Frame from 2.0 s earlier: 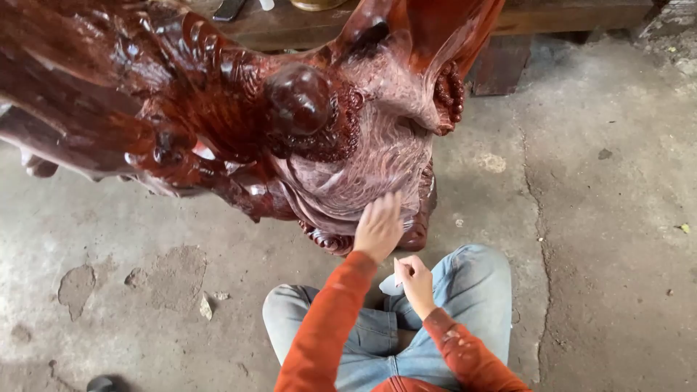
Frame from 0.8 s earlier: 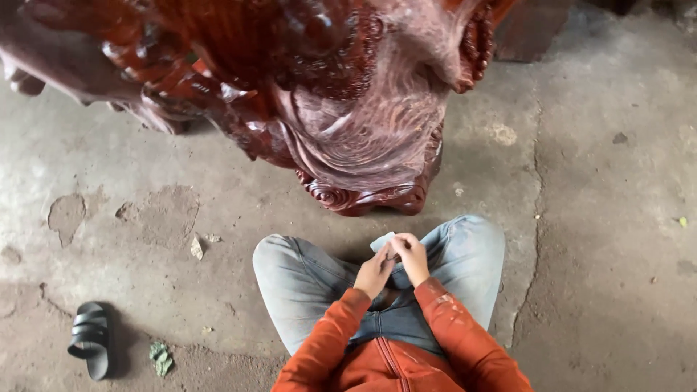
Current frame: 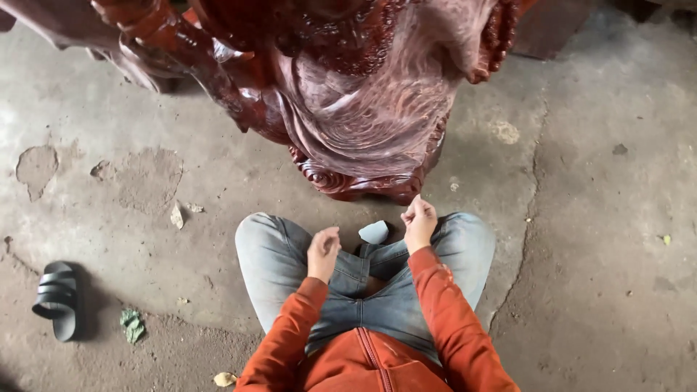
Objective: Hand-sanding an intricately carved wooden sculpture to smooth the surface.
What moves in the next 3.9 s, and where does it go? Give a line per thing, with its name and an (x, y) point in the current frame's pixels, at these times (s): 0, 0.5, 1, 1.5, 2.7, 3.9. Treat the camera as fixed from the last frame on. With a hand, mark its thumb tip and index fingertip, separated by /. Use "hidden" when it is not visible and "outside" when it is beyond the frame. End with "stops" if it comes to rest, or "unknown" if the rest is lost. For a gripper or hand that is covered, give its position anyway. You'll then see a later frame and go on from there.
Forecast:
small folded piece of sandpaper: (416, 201) (422, 186) (421, 180) (421, 182) (418, 178) (388, 180)
left hand: (336, 237)/(338, 231) (288, 231)/(285, 221) (297, 228)/(293, 219) stops
right hand: (415, 196)/(414, 205) (425, 180)/(426, 184) (424, 176)/(427, 189) (425, 176)/(424, 186) (428, 177)/(418, 172) (385, 187)/(382, 188)

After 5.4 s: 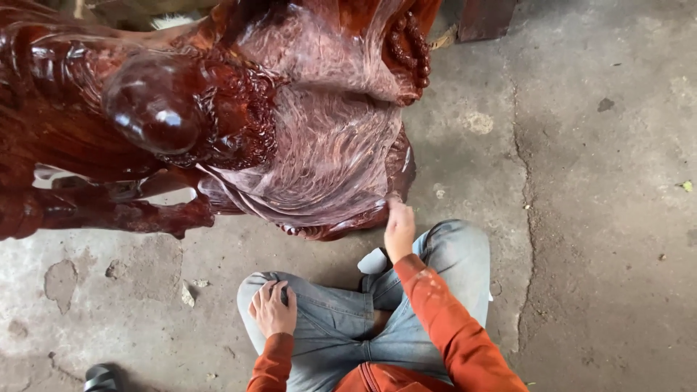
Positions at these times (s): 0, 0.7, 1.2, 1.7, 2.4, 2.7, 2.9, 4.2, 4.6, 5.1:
small folded piece of sandpaper: (393, 201) (398, 201) (400, 200) (398, 197) (400, 202) (395, 200) (391, 201) (363, 218) (338, 226) (361, 221)
right hand: (396, 211)/(389, 200) (403, 211)/(397, 193) (407, 205)/(399, 197) (406, 198)/(395, 192) (406, 208)/(399, 200) (386, 213)/(381, 199) (382, 207)/(382, 200) (359, 224)/(361, 225) (338, 234)/(333, 222) (358, 226)/(356, 222)

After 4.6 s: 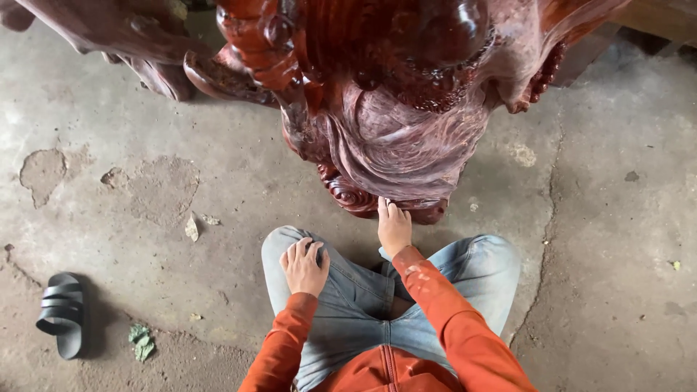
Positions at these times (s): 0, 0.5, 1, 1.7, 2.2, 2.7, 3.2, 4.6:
small folded piece of sandpaper: (384, 203) (406, 204) (414, 204) (388, 203) (442, 200) (433, 203) (441, 200) (436, 204)
right hand: (381, 210)/(381, 197) (402, 209)/(400, 204) (407, 209)/(411, 200) (386, 211)/(384, 192) (434, 205)/(439, 196) (423, 203)/(437, 200) (438, 205)/(435, 198) (430, 207)/(428, 200)

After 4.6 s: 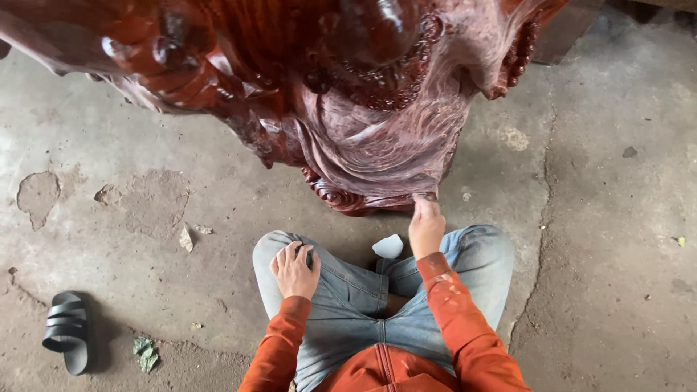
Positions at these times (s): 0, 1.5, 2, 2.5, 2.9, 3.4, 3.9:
small folded piece of sandpaper: (423, 198) (384, 203) (442, 197) (424, 201) (401, 202) (433, 193) (435, 191)
right hand: (417, 202)/(414, 195) (383, 210)/(377, 203) (446, 202)/(445, 198) (421, 205)/(416, 200) (400, 207)/(394, 196) (428, 206)/(430, 194) (438, 204)/(430, 193)

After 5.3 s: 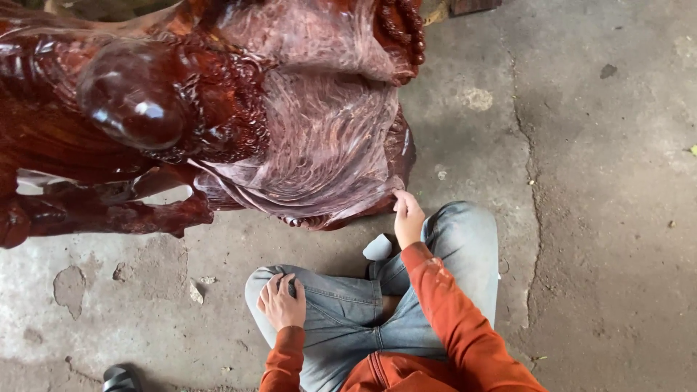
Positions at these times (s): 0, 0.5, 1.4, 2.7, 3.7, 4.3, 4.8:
small folded piece of sandpaper: (396, 187) (397, 185) (382, 206) (364, 213) (336, 217) stops
right hand: (403, 199)/(394, 192) (399, 203)/(399, 190) (380, 216)/(376, 200) (368, 224)/(359, 207) (345, 223)/(339, 223) (342, 226)/(328, 209) (337, 220)/(332, 210)

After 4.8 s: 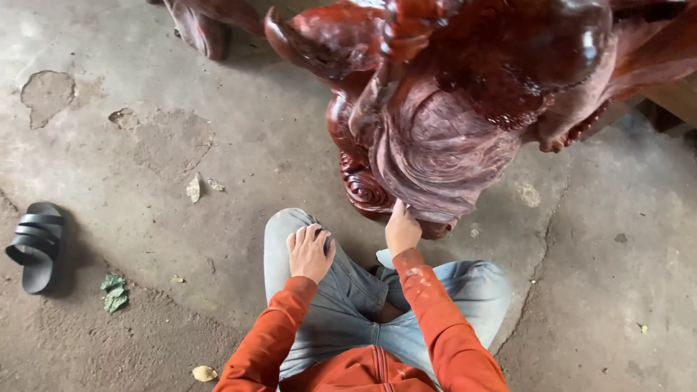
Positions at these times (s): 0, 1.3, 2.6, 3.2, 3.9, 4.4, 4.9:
small folded piece of sandpaper: (403, 206) (399, 202) (399, 206) (413, 216) (372, 240) (365, 184) (368, 194)
left hand: (331, 242)/(327, 236) (331, 244)/(327, 237) (329, 245)/(326, 238) (326, 248)/(326, 236) (376, 244)/(379, 251) (375, 185)/(371, 178) (384, 199)/(380, 195)
right hand: (400, 210)/(402, 199) (396, 212)/(394, 194) (404, 209)/(396, 205) (412, 228)/(409, 206) (429, 231)/(437, 234) (487, 174)/(492, 153) (488, 175)/(494, 153)

